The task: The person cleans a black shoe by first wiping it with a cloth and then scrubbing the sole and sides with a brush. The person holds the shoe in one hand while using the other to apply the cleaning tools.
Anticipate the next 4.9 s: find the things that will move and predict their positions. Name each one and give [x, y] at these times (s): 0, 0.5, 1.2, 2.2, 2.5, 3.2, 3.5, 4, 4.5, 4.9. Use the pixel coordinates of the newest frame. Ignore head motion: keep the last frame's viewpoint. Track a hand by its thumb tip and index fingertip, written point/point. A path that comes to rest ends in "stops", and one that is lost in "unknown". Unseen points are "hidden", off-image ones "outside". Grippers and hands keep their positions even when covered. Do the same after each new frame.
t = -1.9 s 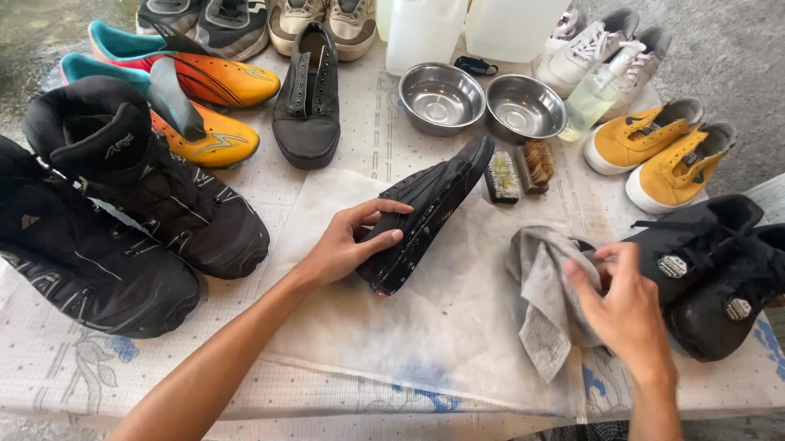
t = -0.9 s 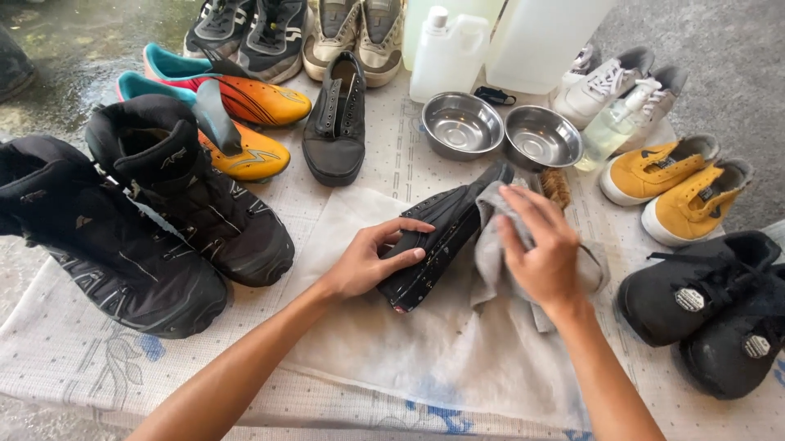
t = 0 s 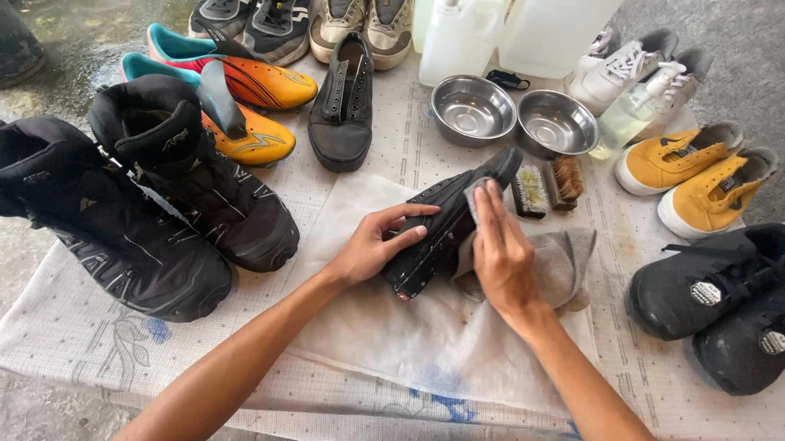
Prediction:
grey cleaning cloth: [530, 257] [511, 261] [489, 282] [483, 285] [490, 279] [487, 274] [486, 272] [483, 268] [487, 269] [495, 269]
left hand: [426, 227]/[437, 204] [416, 220]/[426, 196] [419, 222]/[426, 193] [419, 223]/[433, 200] [419, 220]/[428, 195] stops
right hand: [486, 225]/[476, 190] [457, 250]/[438, 219] [420, 296]/[392, 278] [401, 324]/[403, 321] [430, 313]/[415, 287] [433, 325]/[421, 322] [423, 313]/[413, 306] [417, 307]/[405, 299] [422, 307]/[402, 298] [450, 315]/[431, 308]

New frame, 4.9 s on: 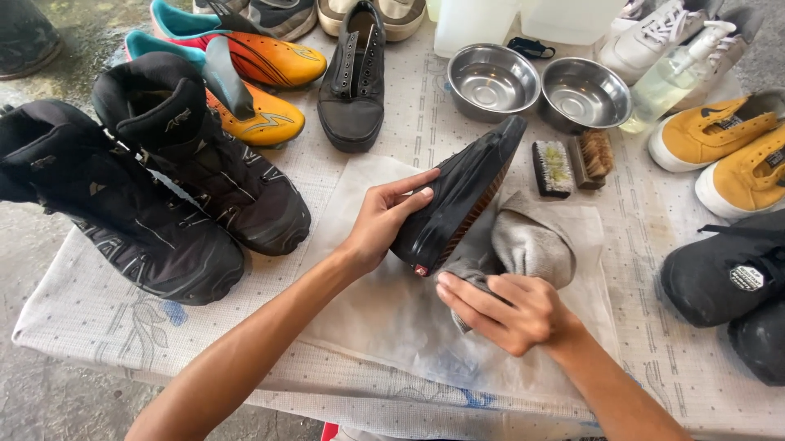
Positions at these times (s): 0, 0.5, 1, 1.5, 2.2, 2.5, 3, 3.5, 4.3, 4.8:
grey cleaning cloth: [513, 251] [512, 246] [505, 251] [536, 211] [541, 223] [645, 236] [662, 316] [639, 311] stops
dark-backed brush with white bristles: [552, 169] [552, 169] [552, 169] [552, 169] [552, 169] [552, 169] [552, 169] [546, 162] [494, 220] [445, 223]
left hand: [431, 193]/[438, 170] [427, 191]/[434, 170] [434, 196]/[440, 171] [427, 189]/[434, 167] [432, 201]/[439, 173] [429, 201]/[441, 175] [428, 202]/[439, 175] [429, 210]/[439, 183] [431, 218]/[441, 198] [433, 217]/[442, 199]
right hand: [464, 299]/[445, 292] [467, 287]/[449, 280] [447, 287]/[427, 274] [559, 187]/[577, 155] [564, 184]/[563, 156] [735, 174]/[724, 163] [619, 243]/[638, 229] [537, 197]/[573, 195] [517, 187]/[530, 179] [472, 218]/[491, 206]

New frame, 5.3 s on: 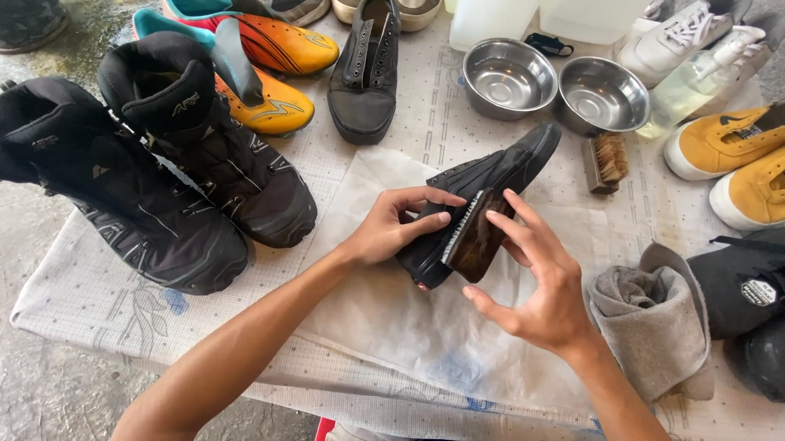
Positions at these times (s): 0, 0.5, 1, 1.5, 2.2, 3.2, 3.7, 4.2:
dark-backed brush with white bristles: [477, 234] [484, 232] [475, 251] [519, 226] [527, 225] [516, 236] [530, 223] [504, 253]
left hand: [444, 216]/[456, 199] [447, 214]/[464, 194] [451, 211]/[468, 192] [454, 212]/[472, 191] [449, 210]/[469, 187] [445, 213]/[462, 190] [449, 211]/[462, 182] [454, 222]/[469, 185]
right hand: [463, 287]/[491, 216] [466, 268]/[484, 215] [450, 295]/[464, 238] [476, 251]/[496, 203] [479, 255]/[499, 207] [464, 270]/[488, 218] [478, 253]/[508, 208] [456, 286]/[470, 239]

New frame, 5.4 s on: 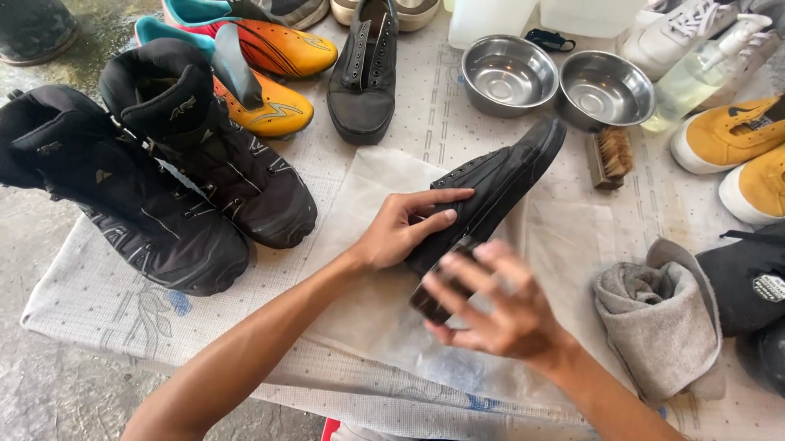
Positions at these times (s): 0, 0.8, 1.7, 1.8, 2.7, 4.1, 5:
black canvas sneaker with red heel tag: [483, 198] [483, 196] [482, 197] [480, 196] [486, 181] [563, 145] [558, 146]
dark-backed brush with white bristles: [449, 282] [455, 276] [445, 289] [471, 270] [524, 233] [635, 170] [660, 159]
left hand: [455, 209]/[472, 185] [453, 214]/[471, 193] [454, 210]/[470, 185] [450, 207]/[466, 182] [457, 240]/[457, 139] [586, 88]/[612, 86] [598, 77]/[589, 110]
right hand: [433, 315]/[427, 281] [420, 310]/[442, 261] [434, 310]/[424, 293] [453, 301]/[451, 271] [482, 280]/[516, 227] [576, 228]/[624, 154] [604, 195]/[663, 133]

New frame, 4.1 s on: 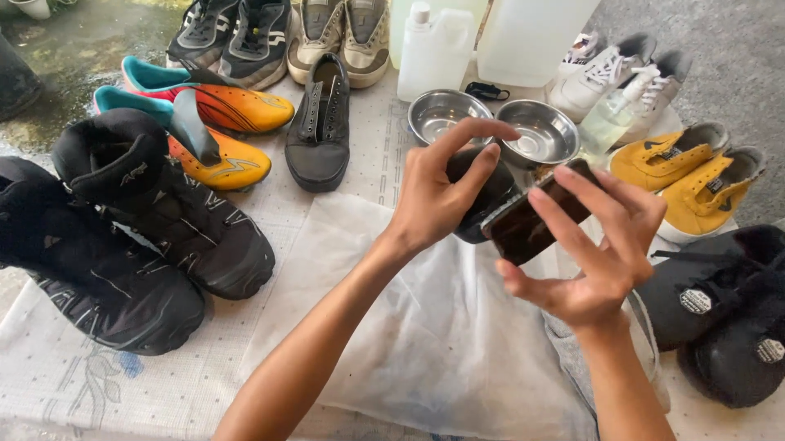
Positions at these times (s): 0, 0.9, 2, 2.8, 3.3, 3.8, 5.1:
black canvas sneaker with red heel tag: [481, 194] [479, 194] [486, 198] [486, 200] [489, 204] [491, 211] [493, 210]
dark-backed brush with white bristles: [540, 213] [559, 203] [567, 208] [550, 221] [545, 225] [560, 215] [577, 214]
left hand: [491, 146]/[513, 144] [501, 137]/[501, 162] [504, 142]/[506, 165] [505, 145]/[506, 168] [512, 150]/[512, 172] [521, 158]/[521, 176] [519, 154]/[520, 179]
right hand: [498, 267]/[530, 199] [519, 235]/[560, 180] [518, 242]/[568, 187] [503, 259]/[546, 204] [505, 266]/[539, 209] [515, 254]/[552, 192] [528, 244]/[567, 192]

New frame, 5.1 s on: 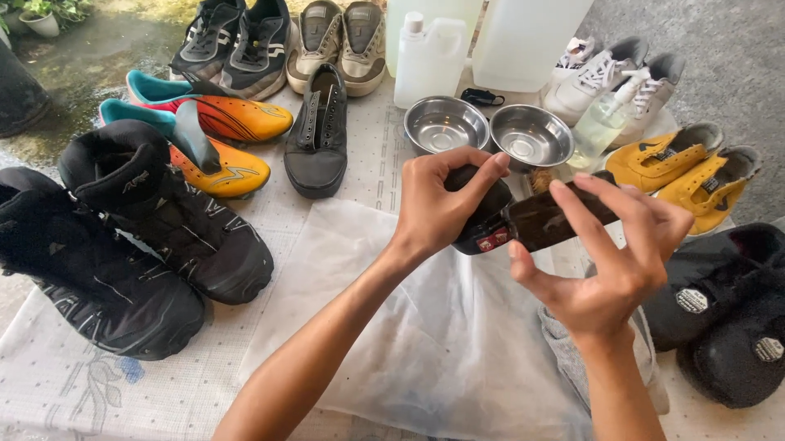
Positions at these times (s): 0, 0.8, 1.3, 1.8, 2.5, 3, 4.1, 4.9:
dark-backed brush with white bristles: [561, 212] [550, 214] [540, 226] [543, 226] [538, 231] [552, 220] [535, 230] [539, 207]
right hand: [514, 243]/[551, 191] [503, 248]/[544, 194] [494, 267]/[532, 209] [498, 268]/[535, 211] [496, 274]/[533, 209] [506, 256]/[546, 199] [490, 270]/[535, 212] [527, 231]/[548, 182]

